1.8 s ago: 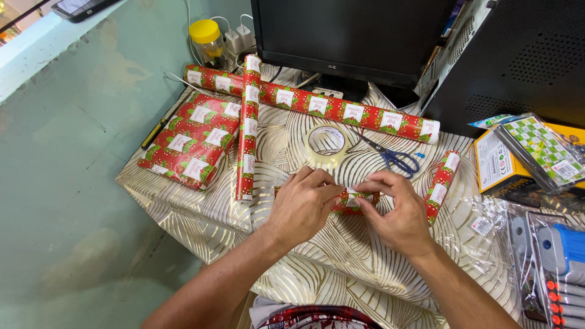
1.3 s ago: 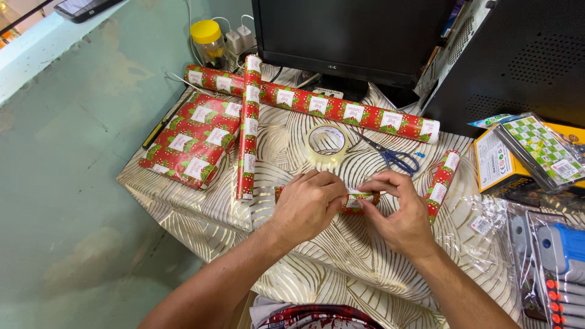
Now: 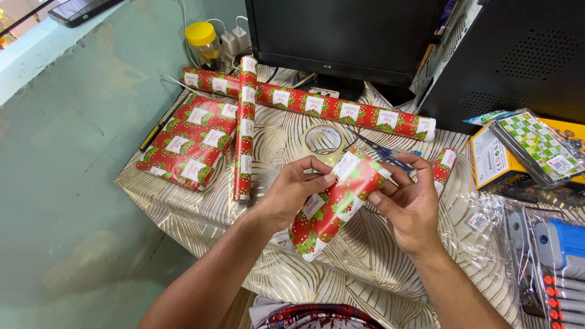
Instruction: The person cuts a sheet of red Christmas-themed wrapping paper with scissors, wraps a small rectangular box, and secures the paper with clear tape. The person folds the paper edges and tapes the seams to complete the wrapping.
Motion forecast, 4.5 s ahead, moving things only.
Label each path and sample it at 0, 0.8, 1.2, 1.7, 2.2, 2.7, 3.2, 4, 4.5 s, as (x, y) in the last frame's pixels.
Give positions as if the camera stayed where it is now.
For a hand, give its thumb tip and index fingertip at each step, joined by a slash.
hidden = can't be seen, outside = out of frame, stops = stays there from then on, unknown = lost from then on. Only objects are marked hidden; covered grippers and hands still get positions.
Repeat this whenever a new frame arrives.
small box wrapped in red Christmas paper: (338, 203) (348, 197) (338, 177) (339, 187) (337, 187) (339, 187) (337, 187) stops
left hand: (331, 178)/(330, 175) (340, 171)/(338, 170) (343, 178)/(341, 175) (345, 192)/(350, 186) (348, 194)/(348, 186) (346, 194)/(347, 189) (342, 194)/(351, 183) stops
right hand: (375, 195)/(399, 156) (367, 204)/(405, 152) (380, 187)/(423, 163) (384, 168)/(410, 147) (379, 173)/(402, 152) (385, 169)/(402, 152) (377, 171)/(395, 153) (375, 170)/(392, 155) (390, 165)/(395, 159)

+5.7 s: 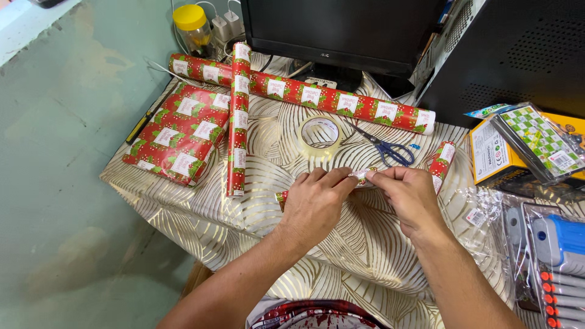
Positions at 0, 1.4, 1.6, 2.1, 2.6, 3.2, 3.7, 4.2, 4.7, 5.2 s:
left hand: (337, 196)/(350, 179) (348, 206)/(356, 190) (347, 202)/(355, 187) (347, 202)/(357, 185) (347, 196)/(356, 181) (343, 194)/(355, 181) (346, 195)/(356, 183) (345, 193)/(356, 182) (345, 197)/(356, 184) (347, 197)/(355, 186)
right hand: (371, 176)/(372, 181) (382, 184)/(381, 188) (381, 190)/(380, 190) (375, 184)/(379, 185) (377, 179)/(379, 179) (375, 175)/(396, 152) (392, 169)/(407, 152) (377, 181)/(375, 181) (370, 177)/(373, 182) (368, 176)/(371, 179)

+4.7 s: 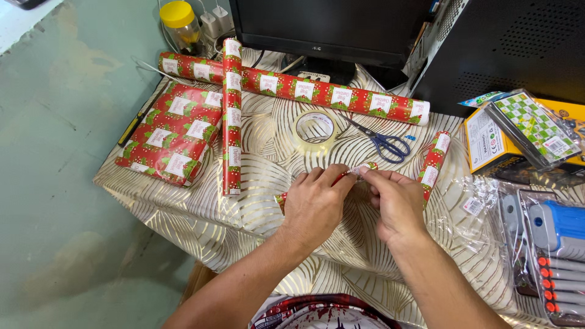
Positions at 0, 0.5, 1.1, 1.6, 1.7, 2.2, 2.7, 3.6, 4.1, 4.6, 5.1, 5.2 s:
small box wrapped in red Christmas paper: (329, 184) (330, 183) (329, 186) (334, 184) (334, 183) (338, 185) (330, 195) (339, 200) (366, 200) (370, 183) (375, 186) (387, 195)
short rolled offcut of red wrapping paper: (431, 168) (431, 168) (431, 168) (431, 168) (431, 168) (431, 168) (431, 168) (431, 168) (431, 168) (450, 161) stops
left hand: (339, 192)/(350, 179) (341, 191)/(349, 181) (339, 192)/(347, 181) (339, 187)/(353, 170) (339, 187)/(351, 170) (343, 184)/(344, 169) (316, 182)/(313, 172) (326, 182)/(313, 174) (318, 178)/(317, 167) (303, 162)/(306, 143) (313, 149)/(314, 136) (315, 151)/(310, 141)
right hand: (364, 171)/(368, 176) (362, 170)/(366, 173) (362, 170)/(383, 171) (370, 163)/(387, 155) (365, 168)/(385, 155) (361, 164)/(369, 149) (358, 169)/(352, 142) (415, 192)/(445, 162) (342, 204)/(369, 157) (372, 199)/(361, 149) (366, 176)/(366, 138) (360, 170)/(362, 128)

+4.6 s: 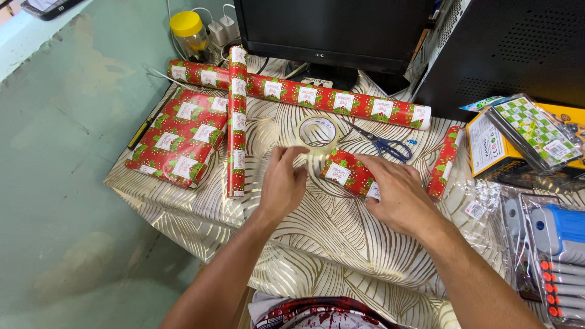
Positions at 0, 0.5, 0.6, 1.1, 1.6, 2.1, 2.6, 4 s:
roll of clear tape: (317, 136) (318, 136) (317, 142) (354, 160) (345, 163) (345, 160) (328, 153) (339, 186)
left hand: (304, 165)/(306, 147) (313, 153)/(314, 140) (315, 154)/(311, 145) (346, 204)/(345, 156) (361, 197)/(353, 162) (360, 207)/(341, 138) (349, 177)/(328, 139) (328, 159)/(326, 158)
right hand: (371, 202)/(360, 152) (365, 178)/(364, 141) (359, 172)/(361, 131) (357, 150)/(350, 141) (353, 167)/(345, 156) (358, 165)/(344, 150) (356, 169)/(342, 156) (350, 164)/(330, 161)

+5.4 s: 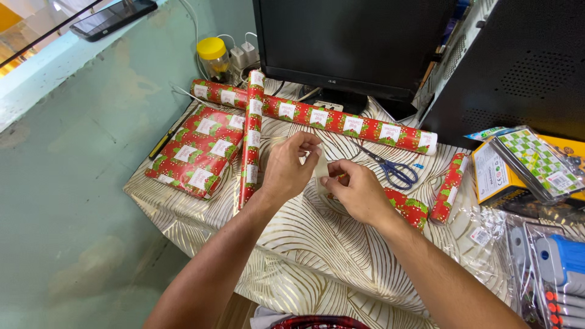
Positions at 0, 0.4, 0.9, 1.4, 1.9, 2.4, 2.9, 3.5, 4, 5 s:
roll of clear tape: (333, 188) (325, 182) (312, 176) (316, 180) (313, 173) stops
blue-handled scissors: (388, 166) (388, 166) (388, 166) (388, 166) (384, 167) (383, 167) (385, 148) (360, 152) (350, 147) (359, 138)
left hand: (317, 150)/(316, 143) (308, 146)/(305, 126) (299, 139)/(298, 133) (305, 144)/(305, 139) (310, 139)/(308, 136) (308, 136)/(310, 135) (303, 144)/(311, 133) (313, 132)/(313, 131) (313, 136)/(315, 134) (310, 133)/(309, 116)
right hand: (323, 179)/(327, 175) (316, 171)/(317, 173) (304, 160)/(307, 163) (309, 165)/(310, 169) (406, 184)/(408, 172) (399, 185)/(407, 179) (400, 169)/(414, 165) (378, 166)/(389, 161) (368, 162)/(378, 156) (381, 151)/(390, 148)

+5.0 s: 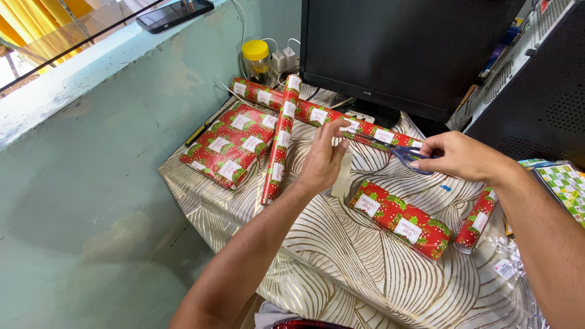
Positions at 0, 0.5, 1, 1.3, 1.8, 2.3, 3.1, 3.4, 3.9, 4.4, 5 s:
small box wrapped in red Christmas paper: (399, 220) (399, 220) (399, 220) (399, 220) (399, 220) (399, 220) (395, 216) (384, 212) stops
roll of clear tape: (342, 180) (339, 179) (336, 171) (340, 161) stops
blue-handled scissors: (397, 150) (388, 170) (405, 179) stops
left hand: (345, 141)/(346, 124) (327, 153)/(335, 124) (312, 152)/(311, 122) (315, 164)/(313, 134) (347, 183)/(353, 156) (359, 201)/(357, 166) (364, 197)/(341, 170) (370, 201)/(366, 188) (373, 200)/(368, 184) (379, 219)/(365, 180) (387, 223)/(371, 179)
right hand: (413, 168)/(424, 167) (390, 171)/(404, 164) (343, 159)/(349, 159) (355, 156)/(363, 158) (355, 157)/(357, 152) (389, 174)/(393, 151) (390, 227)/(399, 170) (386, 214)/(399, 171) (394, 211)/(402, 172) (394, 214)/(407, 173) (394, 218)/(413, 175)

